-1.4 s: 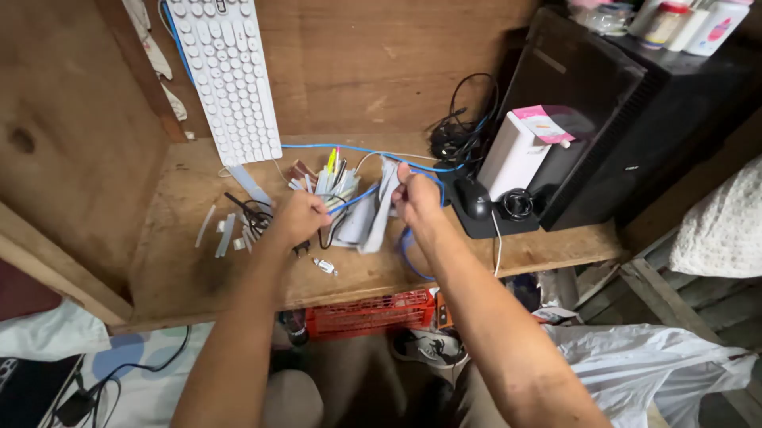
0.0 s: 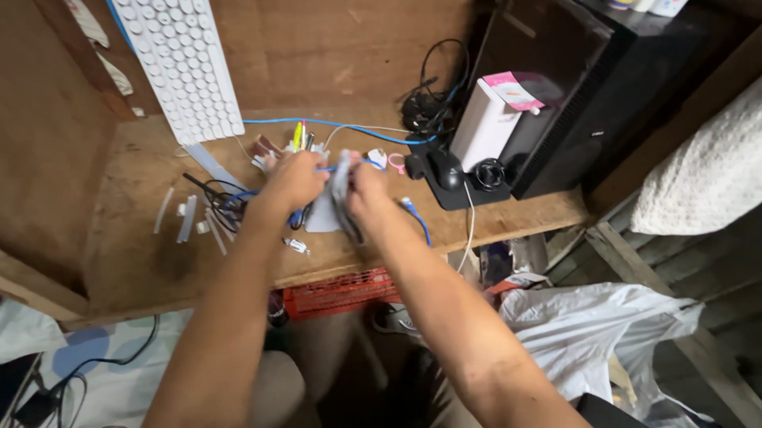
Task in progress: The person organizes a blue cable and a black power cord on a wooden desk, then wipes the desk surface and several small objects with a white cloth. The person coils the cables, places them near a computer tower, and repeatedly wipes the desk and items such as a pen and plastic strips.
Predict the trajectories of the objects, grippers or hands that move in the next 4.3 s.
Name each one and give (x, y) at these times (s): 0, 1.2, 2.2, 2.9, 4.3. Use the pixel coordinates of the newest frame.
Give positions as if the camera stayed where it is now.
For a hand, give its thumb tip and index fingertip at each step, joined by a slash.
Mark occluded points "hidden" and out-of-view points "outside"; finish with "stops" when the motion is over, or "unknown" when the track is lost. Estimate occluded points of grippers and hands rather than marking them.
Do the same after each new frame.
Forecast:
blue cable: (332, 169) (338, 169) (349, 130) (373, 118) (343, 151)
left hand: (322, 172)/(325, 170) (322, 179)/(324, 173) (356, 136)/(362, 138) (357, 150)/(359, 160) (304, 91)/(307, 98)
right hand: (343, 156)/(367, 155) (363, 152)/(375, 149) (341, 167)/(333, 169) (374, 132)/(369, 131) (343, 159)/(347, 176)

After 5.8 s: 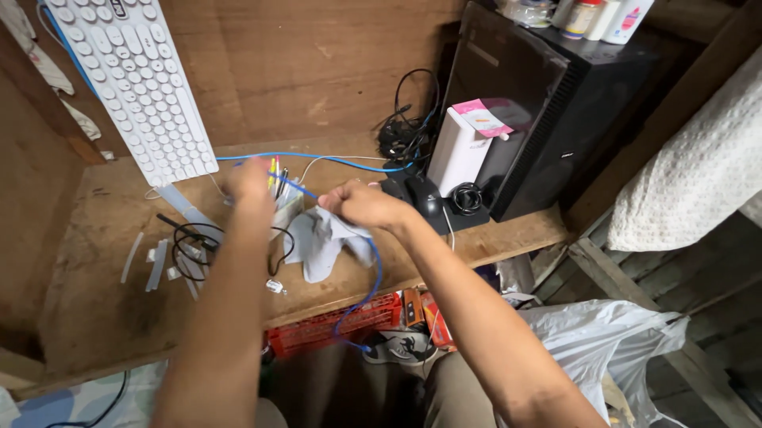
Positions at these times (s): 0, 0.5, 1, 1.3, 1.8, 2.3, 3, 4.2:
blue cable: (307, 193) (307, 179) (291, 161) (277, 138) (264, 140) (245, 149) (273, 153) (259, 130)
white cloth: (326, 239) (335, 233) (324, 228) (323, 222) (331, 223) (334, 233) (332, 236) (324, 217)
left hand: (269, 161)/(265, 162) (265, 145)/(274, 149) (262, 139)/(269, 141) (304, 138)/(312, 146) (289, 149)/(294, 154) (275, 153)/(277, 163) (319, 163)/(320, 173) (295, 129)/(299, 133)
right hand: (319, 204)/(320, 216) (320, 190)/(326, 206) (310, 175)/(317, 195) (299, 157)/(306, 178) (314, 161)/(323, 180) (320, 178)/(330, 198) (310, 176)/(309, 191) (319, 137)/(312, 145)

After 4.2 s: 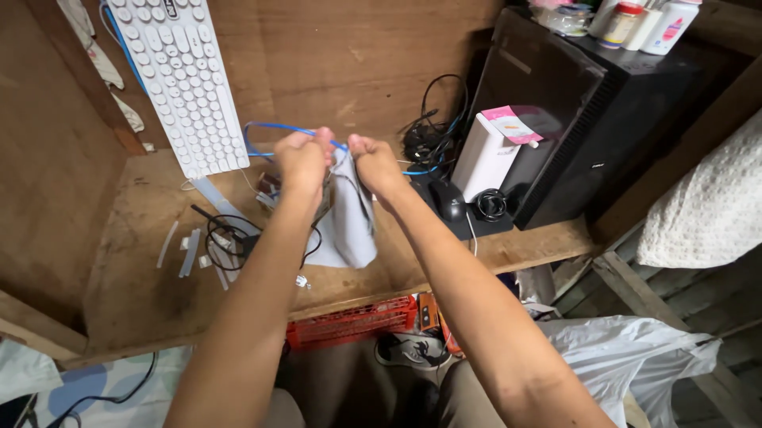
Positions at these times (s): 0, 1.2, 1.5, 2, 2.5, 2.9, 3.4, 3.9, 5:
blue cable: (292, 128) (318, 167) (315, 147) (346, 104) (335, 128) (337, 135) (346, 148) (349, 143) (296, 127)
white cloth: (349, 216) (370, 250) stops
left hand: (326, 129)/(329, 133) (280, 119)/(289, 123) (327, 143)/(330, 159) (344, 96)/(349, 95) (324, 95)/(330, 93) (330, 140)/(327, 148) (347, 125)/(357, 134) (335, 119)/(348, 132) (306, 129)/(310, 145)
right hand: (348, 138)/(340, 145) (338, 194)/(338, 197) (328, 144)/(318, 92) (353, 112)/(347, 107) (338, 145)/(340, 155) (339, 129)/(344, 127) (349, 119)/(333, 103) (352, 114)/(350, 109) (320, 167)/(318, 174)

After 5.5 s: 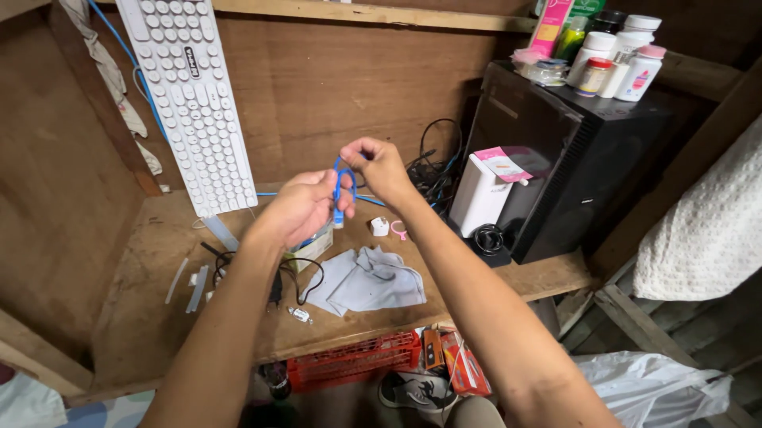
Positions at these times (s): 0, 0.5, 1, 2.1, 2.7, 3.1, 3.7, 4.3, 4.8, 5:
blue cable: (342, 188) (308, 166) (317, 188) (312, 200) (323, 190) (313, 180) (321, 182) (329, 189) (337, 189) (337, 190)
left hand: (337, 170)/(353, 182) (294, 137)/(302, 141) (314, 184)/(325, 198) (322, 187)/(322, 204) (323, 164)/(333, 172) (294, 154)/(307, 158) (310, 160)/(323, 166) (333, 168)/(334, 184) stops
right hand: (338, 152)/(338, 151) (311, 202)/(309, 207) (325, 162)/(324, 162) (325, 198)/(333, 205) (333, 210)/(344, 225) (335, 200)/(333, 193) (335, 190)/(330, 178) (338, 189)/(349, 183) (346, 196)/(347, 189) (344, 204)/(337, 187)

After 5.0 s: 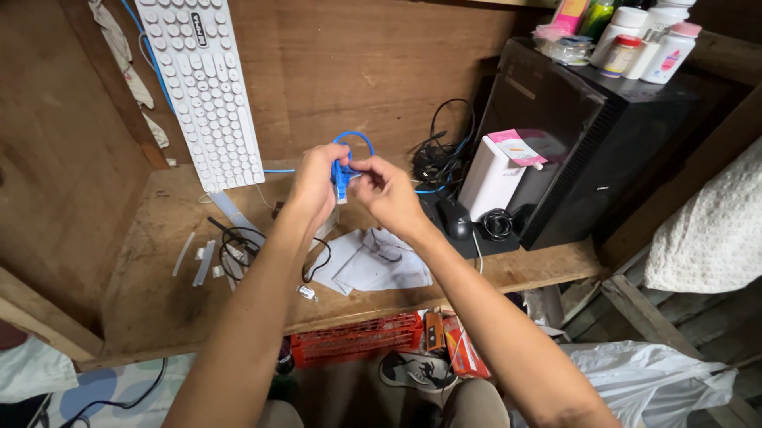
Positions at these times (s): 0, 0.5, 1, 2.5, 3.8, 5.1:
blue cable: (345, 168) (351, 185) (356, 180) (341, 170) (356, 178) (247, 176)
left hand: (346, 149)/(342, 160) (354, 176)/(353, 183) (353, 170)/(354, 174) (324, 164)/(322, 164) (359, 179)/(355, 176) (254, 185)/(246, 186)
right hand: (352, 182)/(346, 164) (378, 167)/(381, 156) (364, 178)/(378, 165) (343, 208)/(345, 193) (361, 177)/(357, 173) (279, 214)/(274, 208)

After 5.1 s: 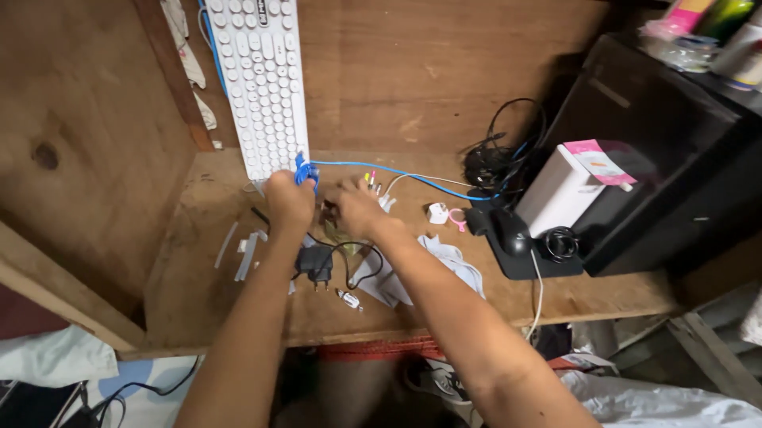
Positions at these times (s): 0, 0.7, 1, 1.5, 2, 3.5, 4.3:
blue cable: (305, 174) (334, 202) (337, 200) (339, 214) stops
black power adapter with cord: (314, 262) (314, 262) (314, 262) (314, 262) (325, 276) (429, 218) (466, 249)
left hand: (310, 182)/(300, 182) (336, 220)/(327, 212) (334, 210)/(334, 207) (319, 224)/(319, 222) (325, 262)/(330, 243) (432, 169)/(436, 160) (446, 204)/(445, 210)
right hand: (332, 213)/(326, 207) (347, 207)/(347, 208) (347, 209)/(347, 209) (349, 210)/(340, 207) (359, 264)/(375, 262) (388, 194)/(404, 175) (454, 211)/(450, 220)

